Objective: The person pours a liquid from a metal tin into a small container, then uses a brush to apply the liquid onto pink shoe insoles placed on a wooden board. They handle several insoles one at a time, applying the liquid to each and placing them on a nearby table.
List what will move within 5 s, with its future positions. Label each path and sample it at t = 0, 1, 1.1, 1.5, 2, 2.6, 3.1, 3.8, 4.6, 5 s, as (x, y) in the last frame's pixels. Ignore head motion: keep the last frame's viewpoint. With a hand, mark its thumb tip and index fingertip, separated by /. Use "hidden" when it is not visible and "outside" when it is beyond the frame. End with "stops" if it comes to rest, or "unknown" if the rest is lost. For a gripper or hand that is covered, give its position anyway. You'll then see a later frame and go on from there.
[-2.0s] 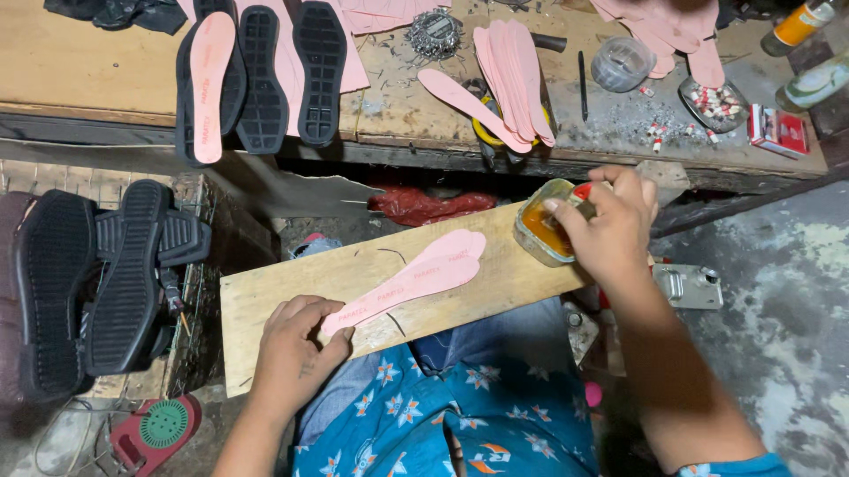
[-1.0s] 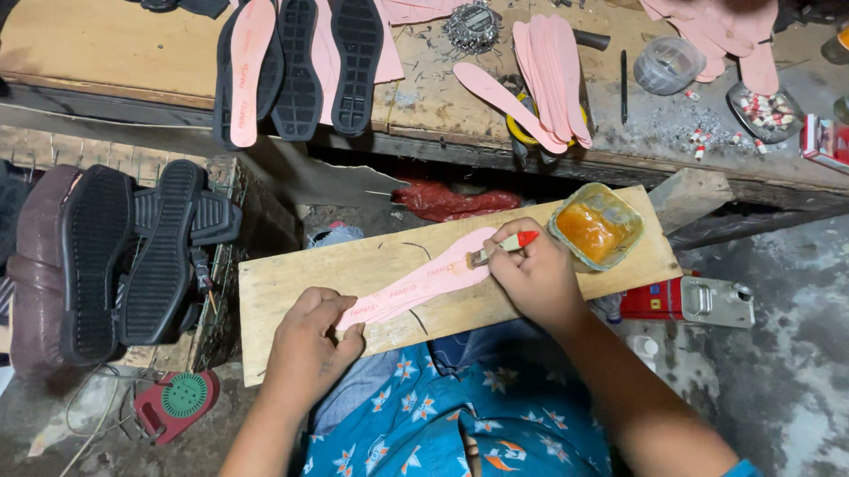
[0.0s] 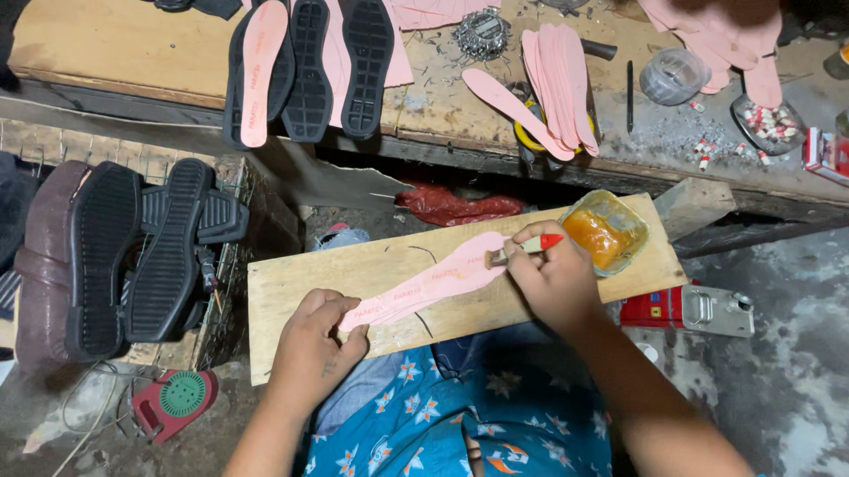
small brush with red-tipped handle: (523, 248) (476, 263) (513, 239) (431, 304) (432, 281) (404, 283) (414, 279) (451, 260) (536, 268) (652, 239)
pink insole: (424, 282) (423, 282) (427, 278) (434, 276) (441, 270) (434, 270) (438, 272) (429, 280) (287, 62) (301, 74)
left hand: (362, 331)/(356, 308) (366, 328)/(359, 308) (373, 329)/(364, 309) (386, 329)/(376, 307) (399, 320)/(390, 298) (370, 321)/(354, 282) (393, 328)/(373, 284) (391, 321)/(375, 287) (287, 134)/(265, 139) (307, 146)/(289, 142)
right hand: (508, 253)/(518, 247) (464, 257)/(468, 258) (495, 235)/(499, 239) (429, 301)/(436, 292) (424, 286)/(433, 277) (386, 296)/(398, 287) (397, 290)/(405, 291) (436, 265)/(443, 261) (531, 263)/(527, 260) (627, 238)/(631, 225)

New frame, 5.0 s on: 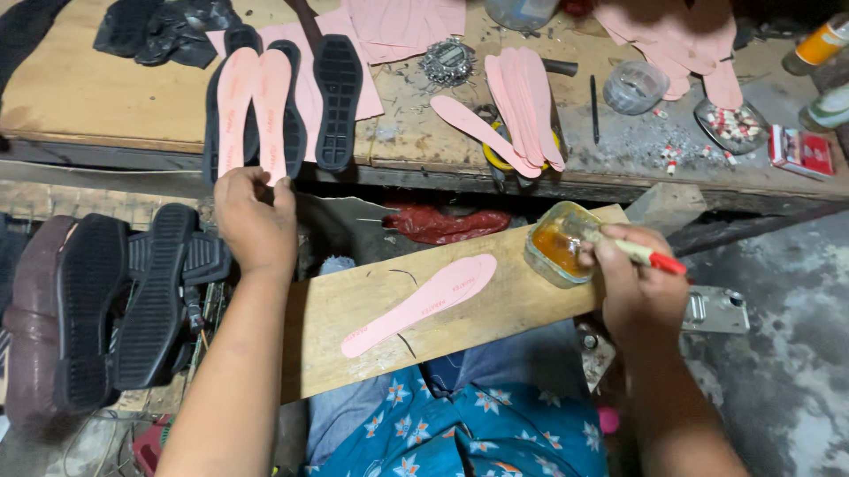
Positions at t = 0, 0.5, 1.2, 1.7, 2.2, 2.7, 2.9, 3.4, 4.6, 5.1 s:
small brush with red-tipped handle: (621, 246) (588, 230) (469, 273) (421, 295) (477, 268) (580, 226) (620, 224) (427, 295) (415, 312) (526, 263)
left hand: (284, 182)/(265, 179) (400, 330)/(388, 310) (423, 326)/(413, 301) (362, 310)/(359, 284) (392, 342)/(381, 324) (380, 347)/(380, 323) (377, 343)/(378, 323) (378, 344)/(371, 333) (347, 338)/(360, 321) (391, 345)/(377, 320)
right hand: (597, 248)/(600, 234) (574, 236)/(581, 227) (463, 271)/(466, 267) (410, 299)/(418, 296) (459, 278)/(475, 275) (569, 227)/(586, 223) (600, 224)/(613, 222) (421, 299)/(425, 294) (406, 314)/(412, 312) (515, 259)/(512, 258)

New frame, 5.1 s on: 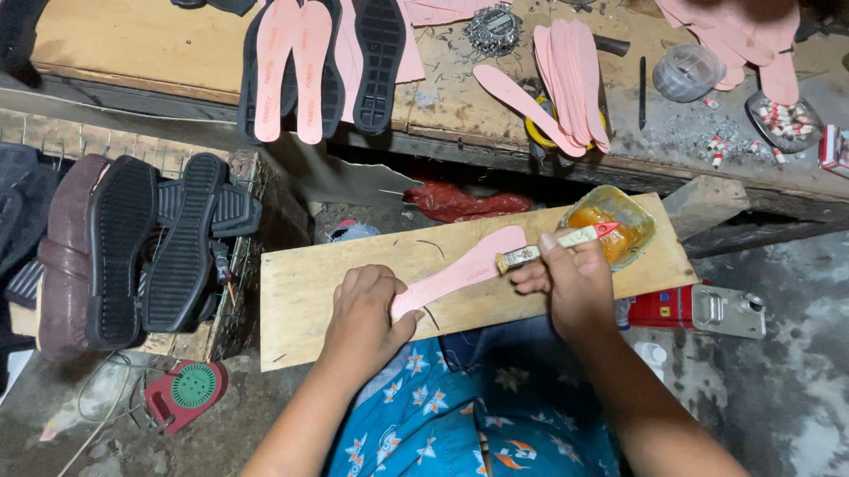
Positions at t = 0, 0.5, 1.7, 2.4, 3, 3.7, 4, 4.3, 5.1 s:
small brush with red-tipped handle: (557, 245) (465, 307) (669, 210) (508, 255) (499, 260) (478, 292) (514, 259) (461, 290) (545, 249)
pink insole: (456, 276) (449, 283) (448, 283) (446, 285) (441, 287) (447, 286) (446, 286) (448, 281) (434, 284)
left hand: (416, 315)/(403, 289) (399, 334)/(389, 310) (393, 330)/(379, 311) (391, 335)/(379, 316) (389, 336)/(377, 315) (390, 336)/(377, 316) (389, 336)/(377, 315) (391, 337)/(379, 316) (384, 325)/(376, 314)
right hand: (547, 240)/(543, 240) (469, 297)/(460, 284) (644, 217)/(654, 208) (492, 264)/(503, 259) (494, 263)/(490, 255) (478, 293)/(477, 280) (491, 272)/(499, 269) (456, 297)/(463, 295) (530, 254)/(534, 242)

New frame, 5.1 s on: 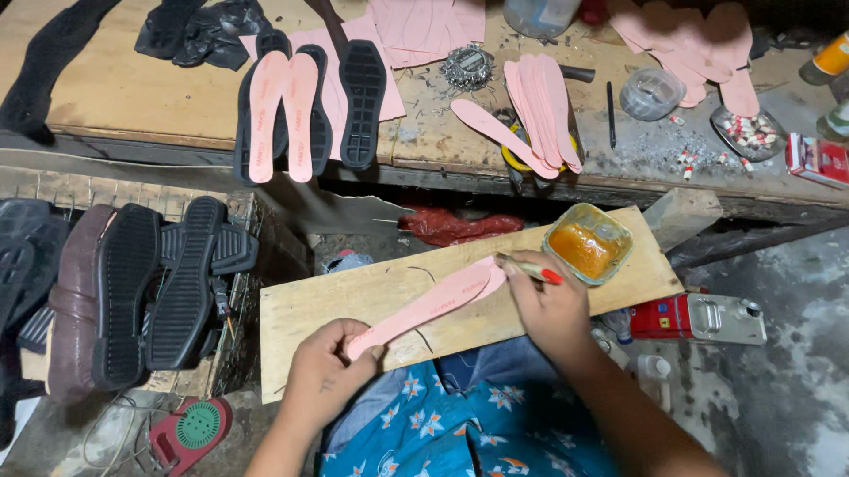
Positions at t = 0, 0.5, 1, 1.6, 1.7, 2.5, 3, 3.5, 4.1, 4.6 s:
small brush with red-tipped handle: (528, 268) (563, 291) (619, 236) (595, 270) (527, 288) (478, 276) (603, 238) (589, 291) (468, 289) (403, 311)
pink insole: (424, 307) (343, 114) stops
left hand: (378, 350)/(371, 340) (343, 162)/(320, 165) (378, 205)/(359, 200) (392, 338)/(391, 316) (393, 339)/(391, 320) (389, 337)/(391, 324) (385, 338)/(387, 325) (386, 338)/(391, 324) (385, 336)/(379, 324) (352, 326)/(357, 309)
right hand: (513, 273)/(517, 261) (544, 291)/(548, 276) (606, 244)/(616, 230) (574, 277)/(577, 267) (508, 298)/(509, 290) (460, 288)/(472, 285) (585, 245)/(602, 235) (562, 301)/(565, 290) (451, 298)/(461, 292) (390, 326)/(403, 318)

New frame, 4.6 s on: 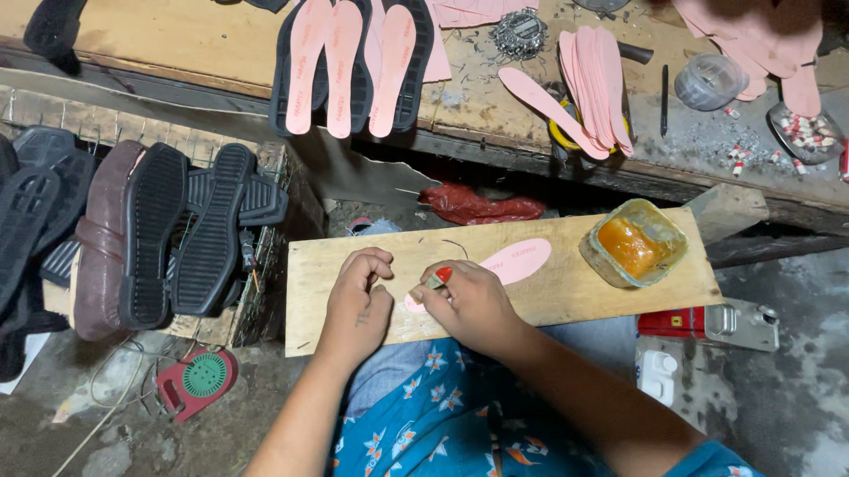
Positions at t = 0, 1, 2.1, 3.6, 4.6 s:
small brush with red-tipped handle: (432, 282) (445, 288) (492, 281) (561, 257) (533, 270)
left hand: (378, 292)/(385, 275) (381, 295)/(391, 278) (391, 303)/(404, 280) stops
right hand: (419, 295)/(431, 289) (448, 303)/(440, 296) (492, 281)/(494, 262) (548, 262)/(555, 256) (524, 291)/(519, 272)

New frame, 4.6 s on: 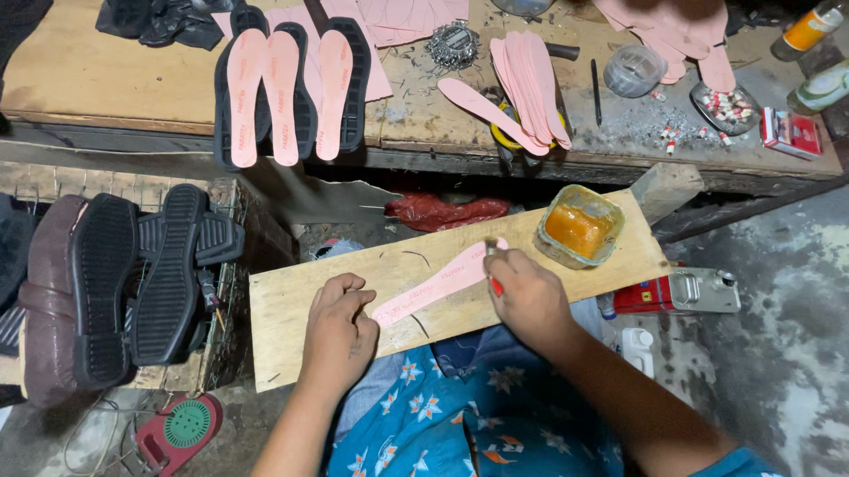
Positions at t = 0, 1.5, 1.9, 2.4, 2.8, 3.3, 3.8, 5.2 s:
small brush with red-tipped handle: (494, 268) (475, 311) (435, 284) (394, 309) (504, 232) (486, 237) (489, 232) (646, 256)
pink insole: (440, 282) (440, 282) (440, 282) (440, 282) (440, 282) (443, 284) (440, 285) (399, 165)
left hand: (360, 320)/(370, 296) (364, 322)/(373, 297) (356, 324)/(364, 304) (347, 319)/(358, 296) (368, 324)/(365, 302) (374, 326)/(370, 307) (375, 327)/(370, 310) (349, 259)/(347, 248)
right hand: (489, 288)/(481, 271) (483, 314)/(475, 298) (424, 299)/(427, 287) (390, 307)/(398, 300) (493, 236)/(500, 239) (476, 239)/(480, 235) (479, 222)/(481, 219) (662, 241)/(640, 244)

